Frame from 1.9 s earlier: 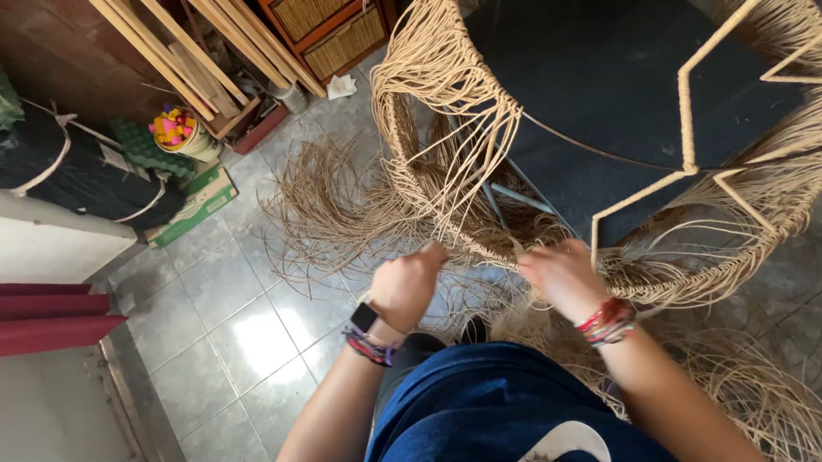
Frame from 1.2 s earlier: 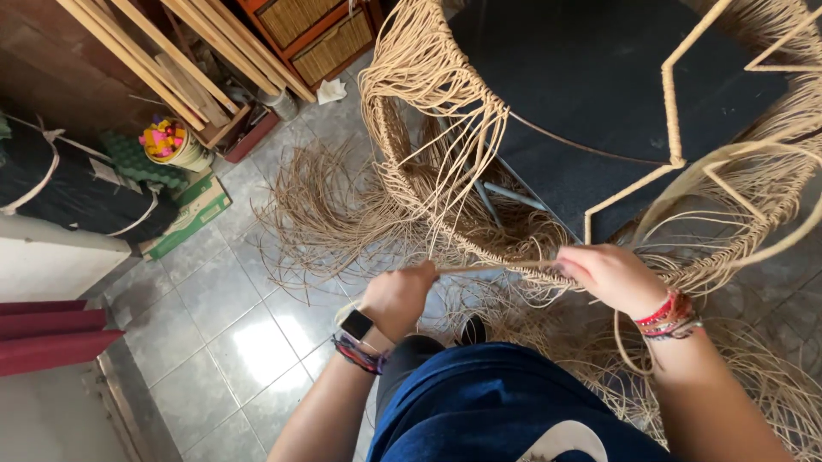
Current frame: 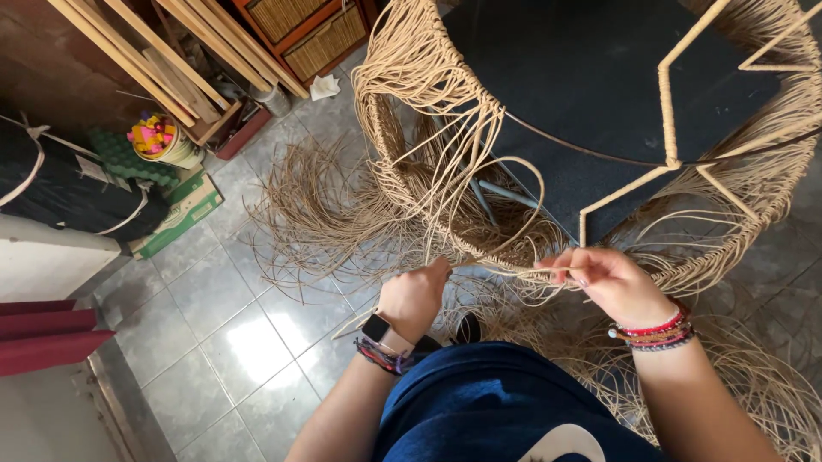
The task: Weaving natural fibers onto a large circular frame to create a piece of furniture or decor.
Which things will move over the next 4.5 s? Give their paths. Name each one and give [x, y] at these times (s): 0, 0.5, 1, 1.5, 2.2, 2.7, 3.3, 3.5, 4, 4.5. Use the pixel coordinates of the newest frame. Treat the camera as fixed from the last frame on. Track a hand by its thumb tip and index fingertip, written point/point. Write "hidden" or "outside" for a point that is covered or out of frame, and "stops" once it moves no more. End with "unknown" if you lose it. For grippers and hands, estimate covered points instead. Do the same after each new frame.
long tan fiber strand: [498, 267] [497, 249] [495, 253] [464, 250] [481, 234] [497, 235] [553, 241] [562, 199] [541, 136] [566, 172]
left hand: [446, 273]/[442, 278] [439, 277]/[438, 285] [384, 245]/[391, 255] [335, 243]/[342, 247] [336, 220]/[345, 216] [333, 230]/[356, 231] [543, 255]/[555, 251] [520, 223]/[533, 209] [542, 162]/[563, 127] [550, 225]/[554, 213]
right hand: [565, 277]/[587, 288] [555, 268]/[568, 259] [583, 279]/[588, 293] [615, 270]/[590, 272] [627, 263]/[629, 261] [637, 259]/[631, 251] [570, 238]/[564, 238] [605, 200]/[596, 195] [576, 141]/[576, 147] [564, 195]/[557, 181]

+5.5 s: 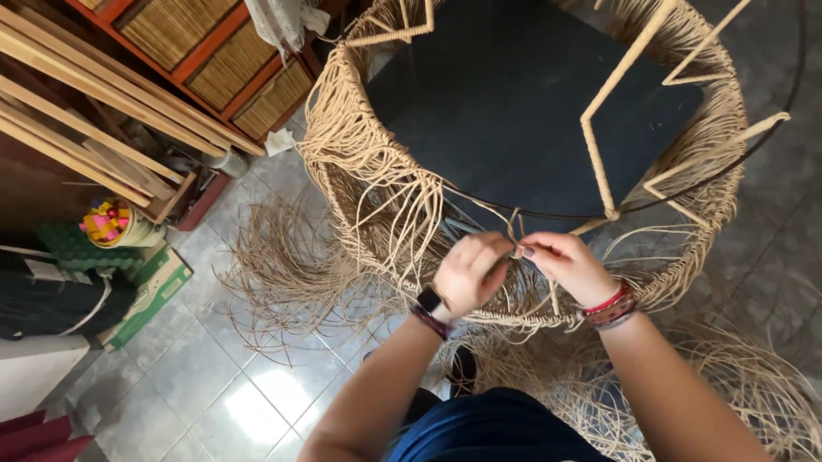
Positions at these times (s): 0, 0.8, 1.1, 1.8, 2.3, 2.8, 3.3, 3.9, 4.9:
long tan fiber strand: [515, 244] [508, 242] [508, 244] [501, 244] [495, 244] [491, 248] [490, 247] [485, 245] [474, 234]
left hand: [506, 263]/[513, 249] [495, 291]/[495, 293] [493, 287]/[503, 270] [503, 298]/[498, 283] [491, 280]/[486, 298] [503, 314]/[497, 293] [510, 289]/[512, 293] [496, 270]/[504, 277] [473, 338]/[476, 354]
right hand: [528, 254]/[517, 250] [514, 250]/[509, 252] [512, 251]/[510, 253] [505, 246]/[502, 248] [500, 241]/[497, 241] [499, 242]/[496, 243] [499, 242]/[498, 243] [493, 242]/[486, 242] [480, 241]/[472, 239]

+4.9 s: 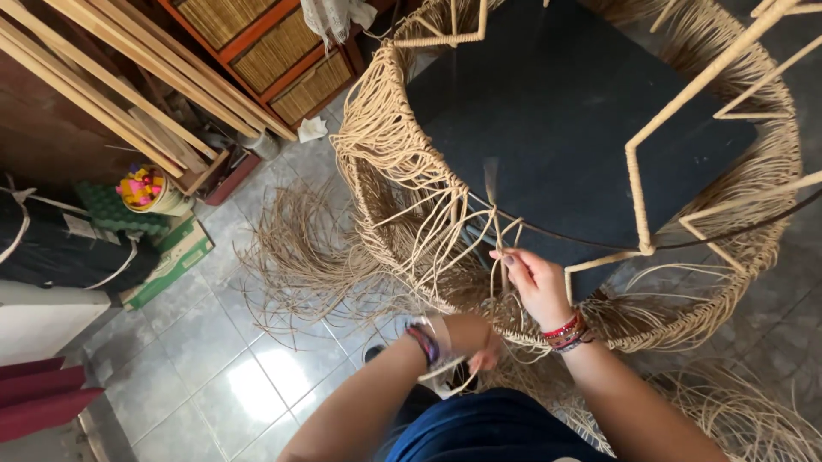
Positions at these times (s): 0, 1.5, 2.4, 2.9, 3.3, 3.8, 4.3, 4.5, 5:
long tan fiber strand: [498, 250] [492, 225] [478, 247] [440, 241] [439, 251] [437, 220] hidden hidden hidden
left hand: [484, 355]/[486, 370] [503, 191]/[495, 191] [456, 262]/[463, 278] [424, 287]/[435, 264] [394, 280]/[386, 285] [430, 164]/[448, 152] [539, 416]/[559, 410] outside outside
right hand: [505, 258]/[497, 255] [493, 251]/[488, 247] [506, 311]/[504, 311] [480, 213]/[476, 204] [474, 214]/[475, 194] [479, 253]/[496, 219] [523, 422]/[561, 402] outside outside

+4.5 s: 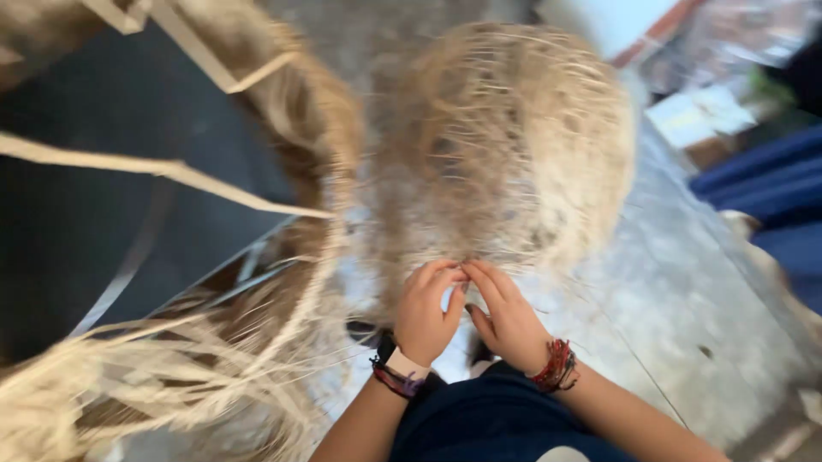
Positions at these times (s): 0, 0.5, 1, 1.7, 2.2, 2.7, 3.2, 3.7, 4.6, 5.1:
long tan fiber strand: hidden hidden hidden hidden [564, 264] [603, 319] [653, 282] [649, 271] [783, 261] [799, 265]
left hand: [461, 287]/[466, 277] [607, 319]/[622, 316] [553, 308]/[561, 302] [512, 268]/[517, 266] [526, 283]/[536, 295] [603, 240]/[613, 244] [642, 349]/[621, 358] [675, 315]/[678, 304] [766, 232]/[764, 226] [756, 215]/[760, 207]
right hand: [471, 307]/[463, 267] [622, 336]/[631, 300] [571, 318]/[583, 293] [526, 281]/[535, 270] [560, 272]/[556, 279] [615, 368]/[600, 383] [651, 284]/[630, 280] [652, 301]/[636, 304] [793, 314]/[756, 317] [804, 316]/[762, 305]

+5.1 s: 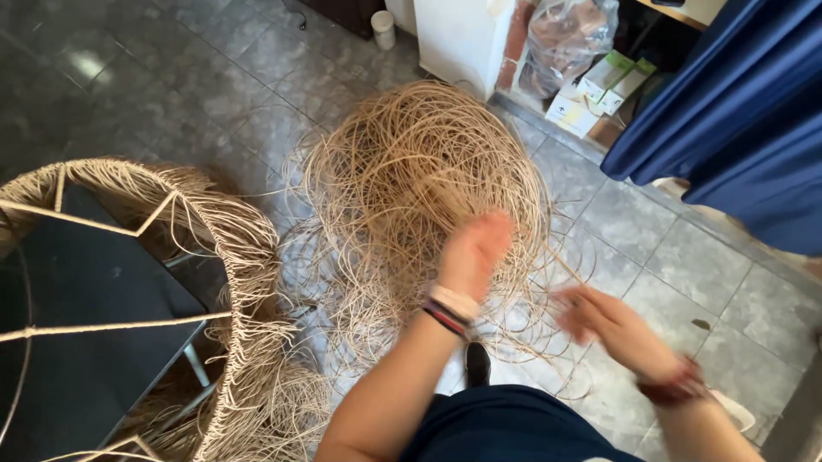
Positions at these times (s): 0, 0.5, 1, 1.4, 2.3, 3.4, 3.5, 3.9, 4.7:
long tan fiber strand: [552, 257] [524, 281] [523, 289] [498, 256] [535, 252] [536, 282] [540, 270] [492, 275] [515, 264]
left hand: [496, 226]/[498, 217] [467, 229]/[471, 227] [451, 220]/[456, 222] [475, 261]/[478, 248] [508, 285]/[512, 244] [522, 260]/[525, 256] [510, 264]/[518, 262] [472, 254]/[479, 274] [479, 232]/[486, 232]
right hand: [578, 301]/[552, 298] [560, 322]/[544, 328] [558, 334]/[545, 333] [520, 271]/[509, 282] [563, 285]/[546, 294] [552, 305]/[540, 317] [558, 289]/[547, 296] [515, 294]/[506, 299] [521, 284]/[513, 299]

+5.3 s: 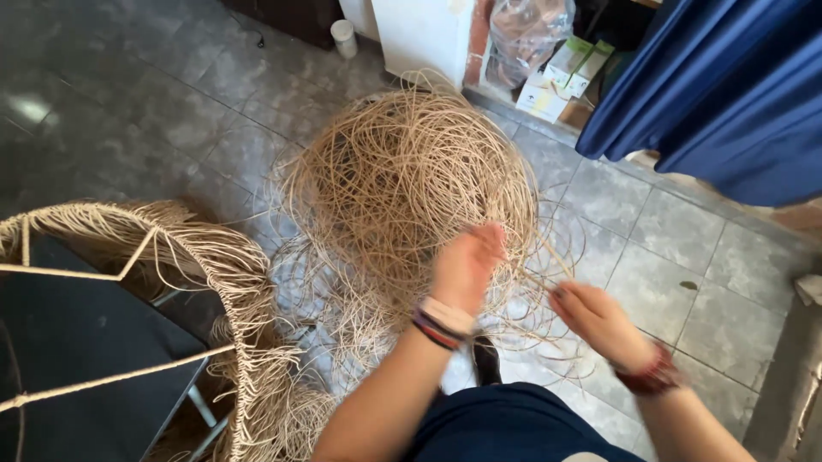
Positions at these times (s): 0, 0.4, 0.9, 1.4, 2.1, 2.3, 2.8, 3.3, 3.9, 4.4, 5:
long tan fiber strand: [533, 263] [534, 275] [538, 292] [542, 244] [528, 237] [526, 257] [509, 294] [492, 293] [490, 287] [517, 306] [424, 316]
left hand: [484, 231]/[486, 229] [529, 267]/[539, 264] [531, 355]/[518, 354] [527, 308]/[538, 322] [513, 315]/[523, 328] [520, 328]/[523, 332] [494, 258]/[519, 258] [457, 243]/[487, 237] [445, 249]/[468, 249] [496, 321]/[492, 319] [404, 362]/[405, 358]
right hand: [559, 291]/[549, 306] [547, 290]/[531, 308] [525, 251]/[510, 263] [543, 262]/[522, 261] [531, 245]/[508, 249] [526, 245]/[510, 258] [527, 310]/[505, 319] [524, 323]/[506, 337] [548, 323]/[534, 317] [547, 311]/[541, 308] [465, 287]/[455, 283]

